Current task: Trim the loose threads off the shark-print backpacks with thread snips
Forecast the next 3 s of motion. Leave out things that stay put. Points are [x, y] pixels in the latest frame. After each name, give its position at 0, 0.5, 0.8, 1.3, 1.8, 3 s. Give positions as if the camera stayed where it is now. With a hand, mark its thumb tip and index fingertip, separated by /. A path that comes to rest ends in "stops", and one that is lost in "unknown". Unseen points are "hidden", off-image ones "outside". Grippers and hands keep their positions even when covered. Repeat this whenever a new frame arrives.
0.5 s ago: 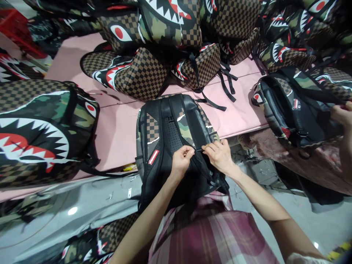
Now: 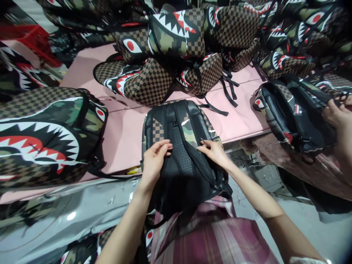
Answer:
shark-print backpack with black padded back: [181, 156] [179, 143] [179, 130] [183, 126] [184, 130] [178, 141]
small black thread snips: [204, 143] [208, 107] [205, 102] [213, 106] [217, 108] [219, 115]
left hand: [169, 144]/[170, 142] [164, 85]/[168, 85] [183, 78]/[187, 81] [190, 80]/[183, 87] [184, 79]/[185, 81] [127, 108]/[131, 108]
right hand: [200, 151]/[202, 150] [201, 104]/[202, 105] [200, 105]/[201, 104] [210, 104]/[203, 113] [213, 108]/[207, 114] [214, 118]/[210, 118]

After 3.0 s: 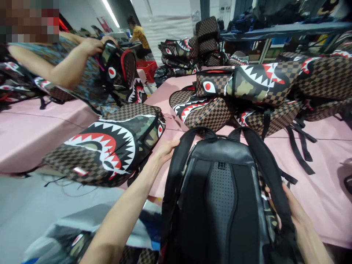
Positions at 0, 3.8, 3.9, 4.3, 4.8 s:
shark-print backpack with black padded back: [220, 202] [214, 224] [216, 225] [215, 220] [219, 218]
small black thread snips: [287, 186] outside outside outside outside
right hand: [276, 186]/[269, 183] outside outside outside outside

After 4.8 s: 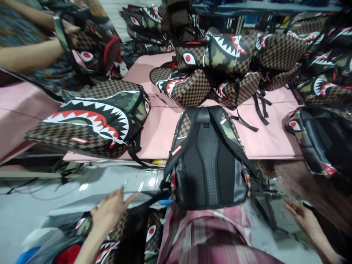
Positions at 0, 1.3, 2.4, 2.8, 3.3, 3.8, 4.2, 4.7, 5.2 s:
shark-print backpack with black padded back: [209, 158] [207, 151] [207, 149] [210, 145] [208, 146] stops
small black thread snips: [294, 207] hidden [224, 110] [232, 119] [231, 118] [218, 115] [205, 114] [196, 110] [194, 111]
left hand: [144, 185]/[139, 184] [178, 115]/[177, 117] [182, 131]/[180, 123] [186, 128]/[192, 119] [186, 110]/[187, 111] [190, 109]/[186, 114] [183, 108]/[185, 112] [182, 106]/[183, 109] [183, 106]/[182, 109]
right hand: [279, 201]/[280, 201] [183, 113]/[187, 114] [212, 118]/[217, 108] [225, 123]/[228, 112] [226, 120]/[226, 113] [215, 115]/[211, 112] [207, 115]/[202, 111] [194, 111]/[195, 110] [193, 111]/[195, 110]

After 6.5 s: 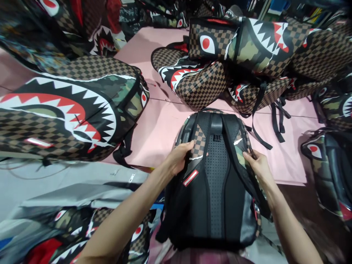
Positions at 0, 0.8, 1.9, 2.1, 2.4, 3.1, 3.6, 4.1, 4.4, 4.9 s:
shark-print backpack with black padded back: [215, 180] [213, 185] [211, 186] [211, 186] [215, 170] [220, 148] [222, 144] [227, 147] [224, 150] [218, 157]
small black thread snips: [252, 153] [216, 196] [196, 198] [205, 204] [249, 168] [268, 122] [259, 120] [260, 126] [262, 130] [262, 131]
left hand: [197, 143]/[204, 145] [200, 144]/[208, 147] [198, 145]/[207, 148] [196, 146]/[202, 146] [206, 107]/[207, 104] [241, 99]/[239, 99] [232, 91]/[228, 102] [247, 98]/[238, 105] [237, 102]/[235, 97] [179, 129]/[180, 122]
right hand: [243, 152]/[244, 155] [222, 186]/[210, 175] [200, 205]/[185, 189] [213, 194]/[200, 191] [242, 167]/[251, 151] [260, 118]/[250, 122] [249, 117]/[248, 113] [255, 130]/[244, 131] [257, 132]/[245, 134] [257, 133]/[244, 136]

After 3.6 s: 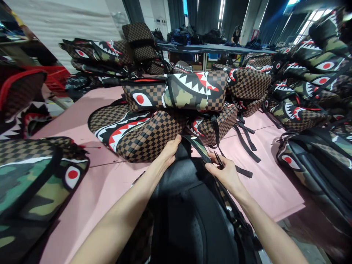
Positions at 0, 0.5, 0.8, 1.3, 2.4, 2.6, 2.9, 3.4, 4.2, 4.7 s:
shark-print backpack with black padded back: [184, 213] [194, 213] [189, 221] [184, 240] [187, 258] [187, 261] outside outside outside outside
small black thread snips: [218, 160] [225, 163] [229, 165] [231, 167] [235, 165] [235, 167] [241, 168] [200, 180] outside outside
left hand: [182, 133]/[184, 144] [201, 136]/[195, 146] [189, 147]/[187, 140] [104, 226]/[110, 209] [112, 176]/[121, 172] [113, 177]/[121, 173] [107, 181]/[114, 174] [170, 188]/[165, 196] [179, 249]/[178, 252] outside
right hand: [206, 163]/[206, 154] [222, 168]/[210, 175] [226, 169]/[214, 178] [226, 170]/[213, 181] [229, 170]/[221, 171] [227, 170]/[221, 171] [230, 171]/[227, 171] [199, 184]/[200, 178] outside outside

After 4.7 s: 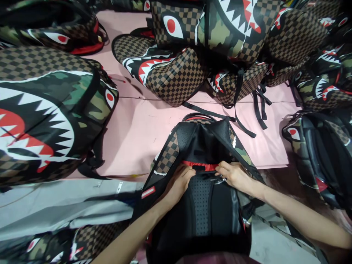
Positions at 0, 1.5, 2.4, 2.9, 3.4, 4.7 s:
small black thread snips: [220, 178] [208, 147] [202, 160] [203, 159] [204, 156] [211, 152]
left hand: [193, 174]/[197, 176] [191, 165]/[193, 158] [190, 160]/[194, 162] [197, 157]/[196, 159] unknown
right hand: [217, 174]/[215, 172] [204, 147]/[203, 149] [202, 160]/[201, 162] [203, 158]/[203, 161] [205, 158]/[204, 159] [208, 152]/[208, 152]

